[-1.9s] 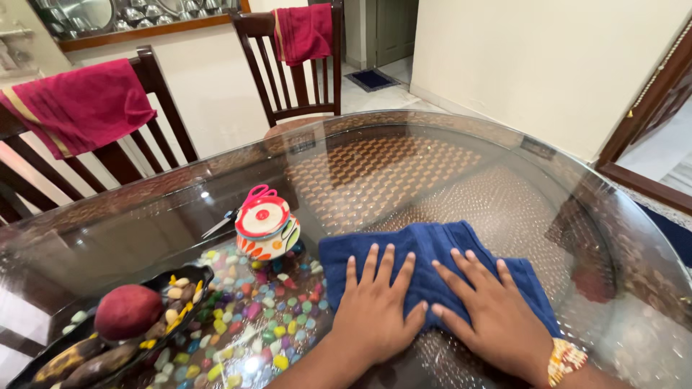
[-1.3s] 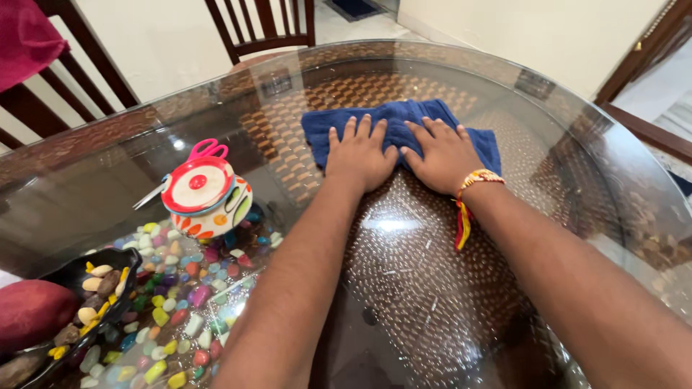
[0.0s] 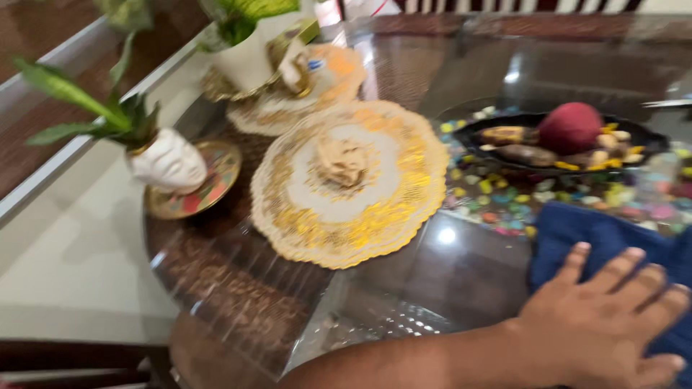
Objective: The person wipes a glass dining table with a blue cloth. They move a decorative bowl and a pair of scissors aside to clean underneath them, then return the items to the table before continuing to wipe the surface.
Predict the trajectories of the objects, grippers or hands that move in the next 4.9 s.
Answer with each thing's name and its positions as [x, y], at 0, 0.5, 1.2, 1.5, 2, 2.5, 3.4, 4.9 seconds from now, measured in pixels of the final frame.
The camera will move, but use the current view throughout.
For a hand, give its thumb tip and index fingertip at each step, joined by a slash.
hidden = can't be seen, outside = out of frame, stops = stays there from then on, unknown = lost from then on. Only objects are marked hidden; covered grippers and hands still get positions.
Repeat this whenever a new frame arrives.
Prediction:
blue cloth: [622, 265] [614, 261] [558, 274] outside outside [556, 322] outside [459, 242]
left hand: [667, 371]/[661, 298] [584, 313]/[587, 251] [555, 288]/[573, 277] outside outside [537, 343]/[555, 327] outside [429, 286]/[442, 234]

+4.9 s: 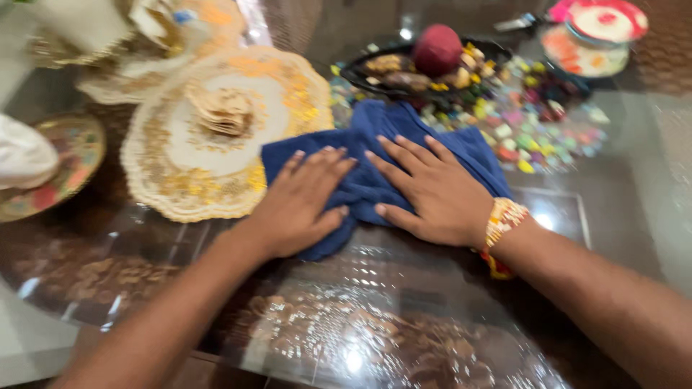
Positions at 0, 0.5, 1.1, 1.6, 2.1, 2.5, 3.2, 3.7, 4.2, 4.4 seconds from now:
blue cloth: [373, 173] [376, 186] [343, 205] [309, 182] [422, 231] [518, 220] [504, 197] stops
black boat-shaped bowl with fruit: [425, 68] [425, 68] [425, 68] [425, 68] [425, 68] [425, 68] [414, 73] [300, 78] [249, 114] [267, 107]
left hand: [342, 211]/[347, 157] [348, 222]/[359, 165] [305, 247]/[308, 191] [280, 219]/[283, 170] [405, 287]/[398, 222] [484, 210]/[479, 172] [349, 72]/[359, 87] [254, 124]/[243, 112] [222, 166]/[207, 162] [230, 155]/[192, 143]
right hand: [379, 211]/[370, 150] [405, 229]/[388, 169] [357, 256]/[340, 196] [321, 221]/[307, 171] [452, 288]/[433, 238] [547, 208]/[541, 179] [476, 35]/[470, 55] [348, 10]/[360, 33] [273, 44]/[289, 60] [315, 37]/[330, 44]

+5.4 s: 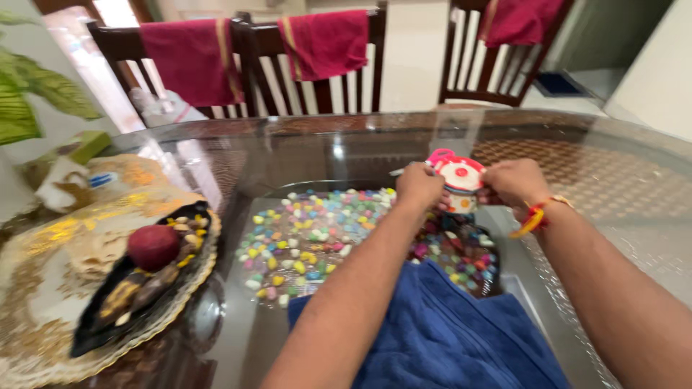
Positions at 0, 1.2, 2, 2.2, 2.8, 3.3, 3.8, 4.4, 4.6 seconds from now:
colorful ceramic jar with lid: [460, 186] [51, 284] [41, 292] stops
pink-handled scissors: [435, 160] [435, 160] [435, 160] [435, 160] [435, 160] [445, 164] [436, 163] [204, 175] [158, 185]
left hand: [440, 180]/[445, 182] [29, 284]/[37, 283] [73, 263]/[42, 238] [274, 246]/[266, 221] [439, 179]/[430, 156] [436, 182]/[422, 166] [435, 177]/[409, 164] [187, 188]/[175, 181] [143, 212]/[119, 207]
right hand: [482, 175]/[480, 179] [100, 251]/[106, 253] [146, 275]/[154, 259] [306, 211]/[307, 207] [461, 176]/[460, 178] [454, 175]/[453, 178] [439, 177]/[434, 187] [410, 174]/[409, 179] [429, 162]/[427, 161]

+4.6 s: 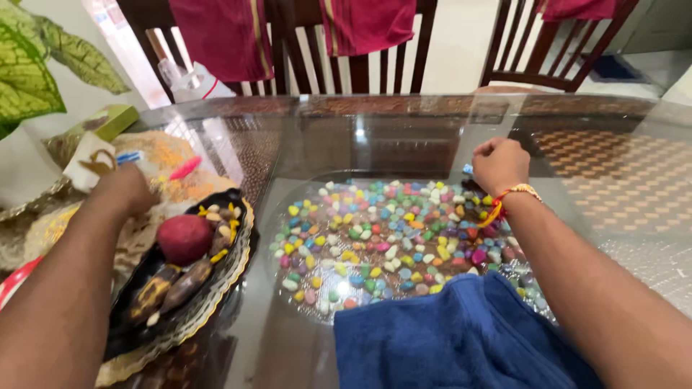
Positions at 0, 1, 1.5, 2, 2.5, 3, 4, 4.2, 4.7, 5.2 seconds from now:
blue cloth: [460, 337] [460, 337] [460, 337] [460, 337] [460, 337] [460, 337] [460, 337] [460, 337] [470, 349] [454, 314]
pink-handled scissors: [176, 173] [192, 184] stops
small light-blue item: [467, 170] hidden hidden hidden hidden hidden [199, 223] hidden hidden hidden
left hand: [161, 201]/[136, 195] [366, 348]/[347, 330] [387, 332]/[373, 315] [411, 378]/[402, 338] [436, 383]/[419, 353] [169, 188]/[168, 187] [171, 190]/[166, 182] [173, 160]/[166, 154] outside/[442, 346] [455, 348]/[436, 281]
right hand: [475, 159]/[473, 157] [233, 163]/[229, 153] [444, 322]/[446, 314] [446, 368]/[445, 350] [473, 387]/[467, 367] [436, 366]/[435, 357] [473, 379]/[468, 372] [466, 388]/[465, 378] outside/[474, 344] [472, 348]/[470, 284]

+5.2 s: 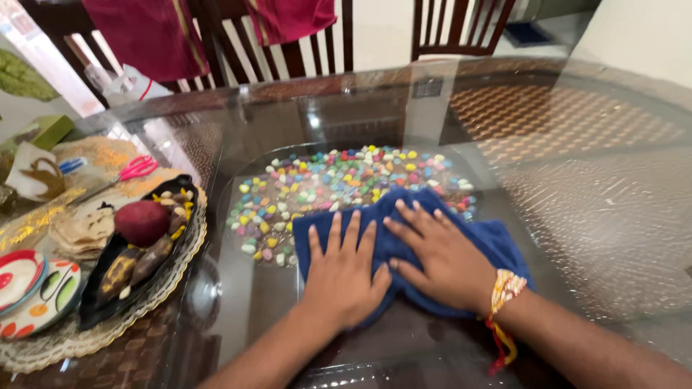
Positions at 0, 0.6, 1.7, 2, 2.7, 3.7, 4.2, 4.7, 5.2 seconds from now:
blue cloth: [395, 254] [380, 150] [359, 248] [340, 197] [337, 190] [407, 245] [474, 214] [461, 318] [462, 310]
left hand: [385, 271]/[366, 223] [375, 150]/[358, 126] [345, 276]/[323, 230] [327, 204]/[312, 171] [318, 205]/[301, 176] [398, 284]/[386, 223] [464, 234]/[455, 190] [430, 366]/[421, 299] [454, 359]/[434, 281]
right hand: [395, 266]/[389, 219] [378, 151]/[379, 129] [359, 278]/[351, 233] [338, 207]/[336, 175] [332, 211]/[329, 180] [449, 286]/[422, 241] [505, 246]/[494, 197] outside/[469, 313] [485, 360]/[468, 293]

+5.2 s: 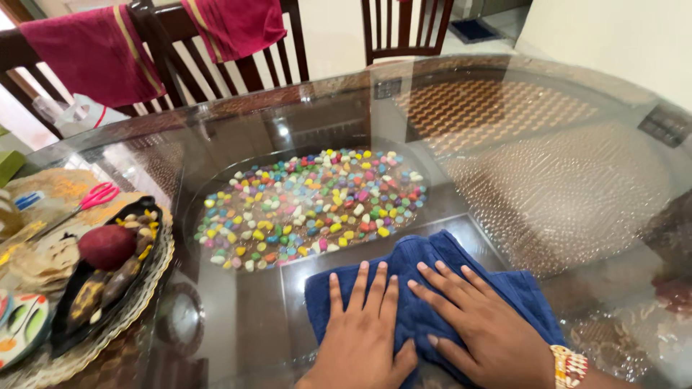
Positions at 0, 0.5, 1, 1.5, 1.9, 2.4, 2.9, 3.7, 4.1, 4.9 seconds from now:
blue cloth: [416, 303] [432, 222] [422, 147] [416, 148] [410, 200] [398, 262] [401, 253] [419, 245] [408, 170] [395, 159]
left hand: [410, 348]/[388, 279] [426, 232]/[406, 192] [418, 153]/[403, 128] [409, 155]/[393, 132] [395, 218]/[385, 183] [371, 323]/[352, 289] [332, 303]/[330, 291] [407, 266]/[401, 223] [401, 176]/[395, 151] [388, 170]/[380, 147]
right hand: [435, 345]/[416, 286] [436, 233]/[431, 196] [426, 153]/[424, 130] [420, 156]/[423, 132] [420, 217]/[410, 188] [452, 328]/[447, 275] [503, 289]/[485, 258] [432, 275]/[422, 228] [416, 186]/[414, 153] [408, 175]/[400, 147]

